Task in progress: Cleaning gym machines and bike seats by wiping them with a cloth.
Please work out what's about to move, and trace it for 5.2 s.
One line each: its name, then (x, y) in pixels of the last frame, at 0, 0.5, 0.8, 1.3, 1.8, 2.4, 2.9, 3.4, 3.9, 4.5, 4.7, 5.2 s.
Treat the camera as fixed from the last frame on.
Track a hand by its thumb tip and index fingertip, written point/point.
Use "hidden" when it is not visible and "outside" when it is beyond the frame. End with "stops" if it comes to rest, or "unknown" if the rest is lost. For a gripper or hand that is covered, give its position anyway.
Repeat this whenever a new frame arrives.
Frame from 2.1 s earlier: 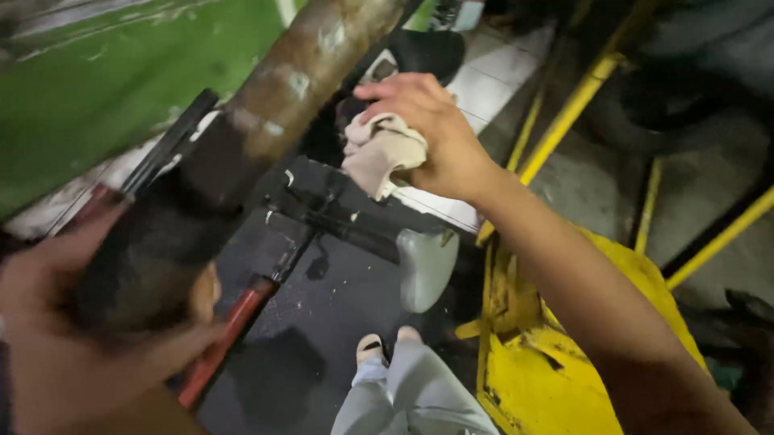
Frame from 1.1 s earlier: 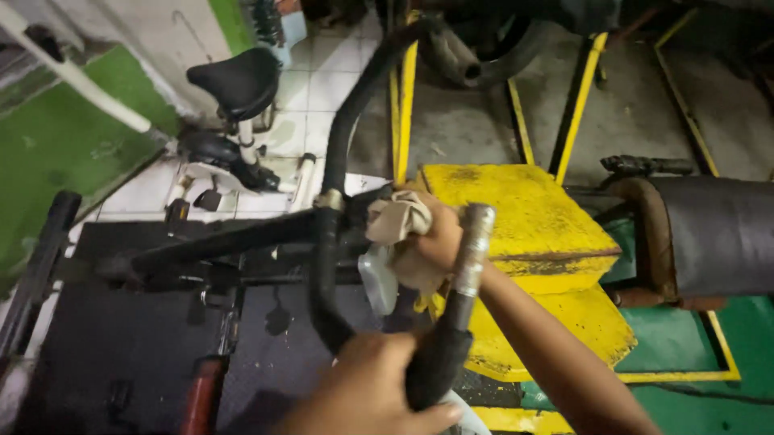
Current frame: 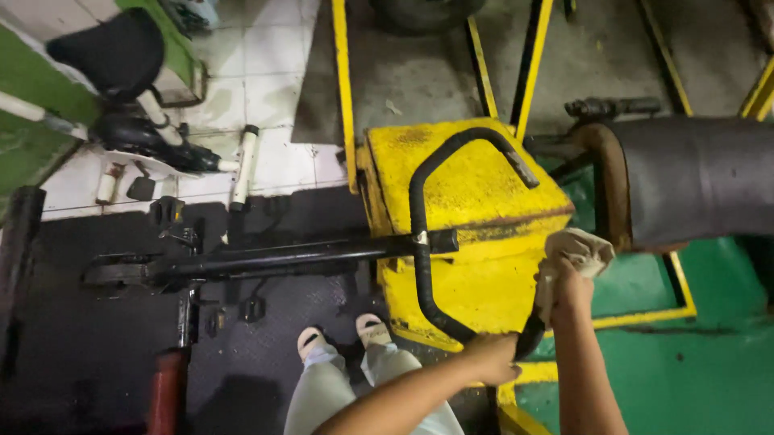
beige cleaning cloth: (573, 259) (571, 273) (561, 271) (375, 250) (256, 259) (357, 251) (359, 232) (337, 245) (295, 272) (319, 218) (328, 196) (449, 200)
black curved handlebar on long lever arm: (420, 240) (434, 251) (443, 252) (449, 240) (449, 240) (449, 240) (449, 240) (449, 240) (449, 240) (449, 240) (449, 240) (378, 166)
left hand: (518, 373)/(512, 345) (401, 333)/(397, 321) (359, 331)/(354, 322) (230, 378)/(227, 370) (184, 361)/(185, 357) (271, 304)/(271, 307) (316, 198)/(336, 205) (288, 220)/(306, 223) (281, 239)/(308, 241) (295, 194)/(312, 195) (310, 171)/(325, 173) (436, 166)/(453, 175)
right hand: (559, 258)/(557, 257) (558, 273)/(560, 271) (548, 275)/(568, 269) (349, 266)/(383, 244) (257, 277)/(244, 248) (366, 275)/(372, 256) (366, 228)/(364, 230) (334, 225)/(333, 228) (343, 232)/(302, 236) (399, 232)/(396, 230) (421, 227)/(421, 224) (450, 238)/(460, 234)

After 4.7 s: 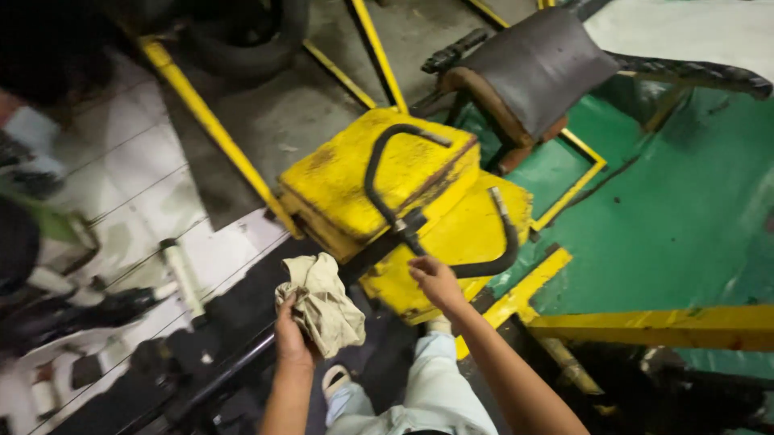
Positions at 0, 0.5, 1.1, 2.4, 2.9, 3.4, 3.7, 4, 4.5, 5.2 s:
beige cleaning cloth: (322, 303) (418, 237) (437, 233) (392, 261) (425, 286) (395, 278) (433, 292) (406, 282) (380, 275) (406, 295)
black curved handlebar on long lever arm: (400, 227) (350, 217) (378, 195) (364, 205) (361, 207) (354, 211) (348, 218) (348, 218) (350, 212) (345, 220)
left hand: (293, 295)/(305, 285) (390, 218)/(407, 213) (428, 202)/(420, 212) (380, 242)/(391, 245) (413, 253)/(434, 255) (463, 264)/(431, 241) (452, 265)/(437, 252) (451, 289)/(430, 272) (428, 314)/(415, 274) (428, 287)/(406, 288)
right hand: (410, 271)/(409, 266) (437, 257)/(442, 247) (422, 245)/(429, 232) (467, 245)/(457, 240) (442, 222)/(429, 228) (428, 225)/(420, 233) (422, 226)/(429, 231) (420, 227)/(430, 233) (424, 222)/(433, 227) (425, 222)/(435, 223)

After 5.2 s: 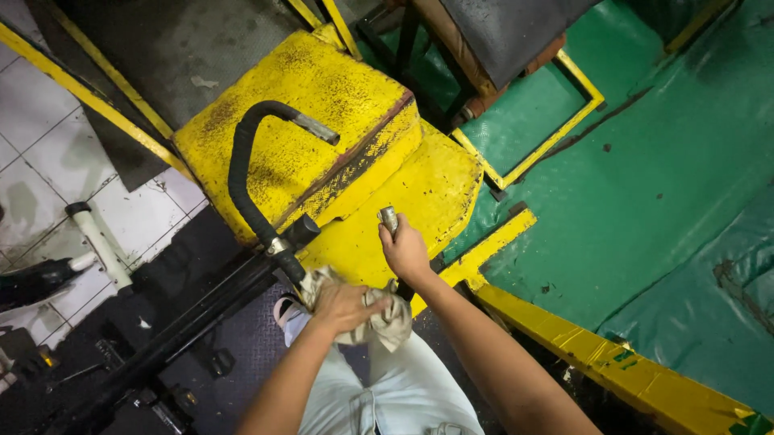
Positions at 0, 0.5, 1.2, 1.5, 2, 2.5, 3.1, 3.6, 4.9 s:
beige cleaning cloth: (363, 311) (355, 297) (365, 287) (358, 286) (315, 274) (283, 295) (322, 305) (315, 272) (271, 254)
black curved handlebar on long lever arm: (276, 247) (276, 250) (277, 247) (277, 246) (278, 247) (278, 245) (291, 246) (291, 246) (269, 229)
left hand: (387, 302)/(363, 298) (388, 325)/(368, 296) (411, 304)/(397, 295) (381, 320)/(375, 284) (305, 283)/(320, 269) (250, 328)/(259, 296) (285, 332)/(312, 310) (320, 290)/(277, 270) (292, 256)/(277, 264)
right hand: (380, 226)/(393, 224) (382, 228)/(394, 222) (383, 225)/(393, 226) (383, 225)/(393, 227) (382, 226)/(393, 228) (382, 226)/(391, 227) (339, 262)/(322, 270) (339, 267)/(340, 245) (388, 233)/(397, 220)

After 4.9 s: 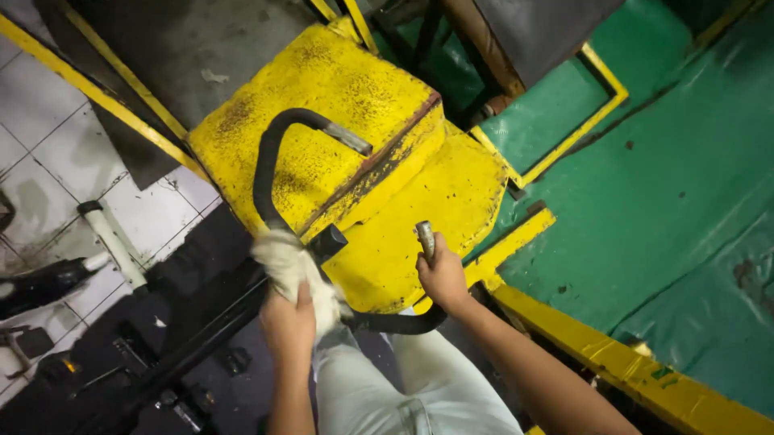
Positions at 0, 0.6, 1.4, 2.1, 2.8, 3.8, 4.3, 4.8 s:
beige cleaning cloth: (296, 278) (315, 244) (319, 250) (318, 247) (311, 246) (239, 261) (283, 248) (273, 272)
black curved handlebar on long lever arm: (299, 256) (309, 250) (315, 253) stops
left hand: (319, 281)/(302, 288) (344, 224)/(335, 225) (352, 249)/(344, 219) (353, 244)/(337, 216) (283, 254)/(283, 259) (261, 271)/(240, 273) (310, 238)/(294, 248) (296, 259)/(288, 265)

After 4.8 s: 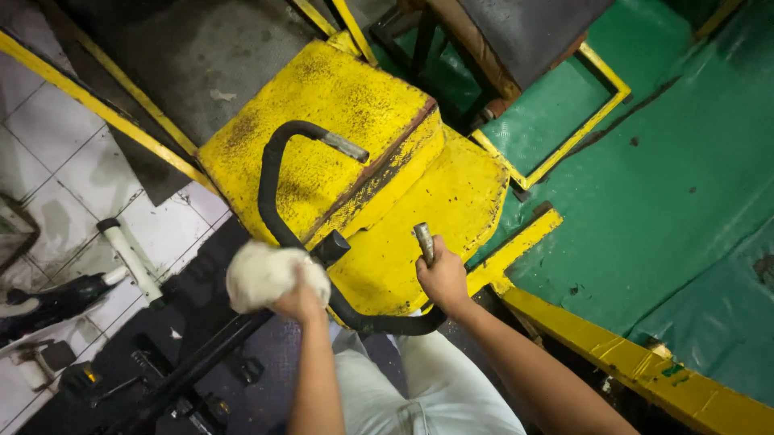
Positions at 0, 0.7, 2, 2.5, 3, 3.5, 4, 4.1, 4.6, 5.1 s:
beige cleaning cloth: (273, 278) (251, 297) (259, 286) (258, 283) (267, 286) (271, 272) (279, 268) (281, 267) (285, 278) (229, 231)
black curved handlebar on long lever arm: (307, 262) (309, 263) (313, 260) (313, 259) (315, 259) (318, 252) (317, 247) (317, 246) (315, 255) (325, 256)
left hand: (296, 265)/(289, 270) (265, 283)/(260, 298) (305, 264)/(300, 268) (312, 262)/(302, 271) (313, 260)/(307, 270) (318, 254)/(309, 266) (319, 248)/(309, 258) (319, 249)/(308, 258) (317, 257)/(307, 262) (208, 239)/(216, 231)
right hand: (421, 259)/(430, 249) (421, 259)/(430, 249) (423, 257)/(431, 248) (422, 258)/(431, 248) (423, 257)/(432, 248) (430, 253)/(441, 248) (429, 239)/(440, 233) (428, 238)/(439, 232) (422, 246)/(418, 215) (325, 255)/(354, 231)

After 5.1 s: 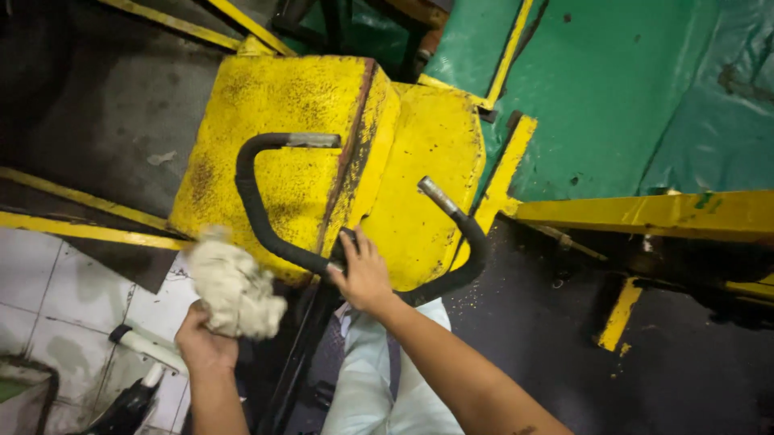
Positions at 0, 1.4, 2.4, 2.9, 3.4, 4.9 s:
beige cleaning cloth: (233, 288) (275, 271) (291, 247) (298, 248) (306, 269) (277, 217)
black curved handlebar on long lever arm: (335, 268) (329, 283) (333, 282) (331, 280) (334, 278) (329, 284)
left hand: (216, 305)/(222, 293) (277, 264)/(272, 257) (306, 246)/(282, 251) (322, 255)/(311, 251) (340, 259)/(315, 268) (281, 223)/(271, 216)

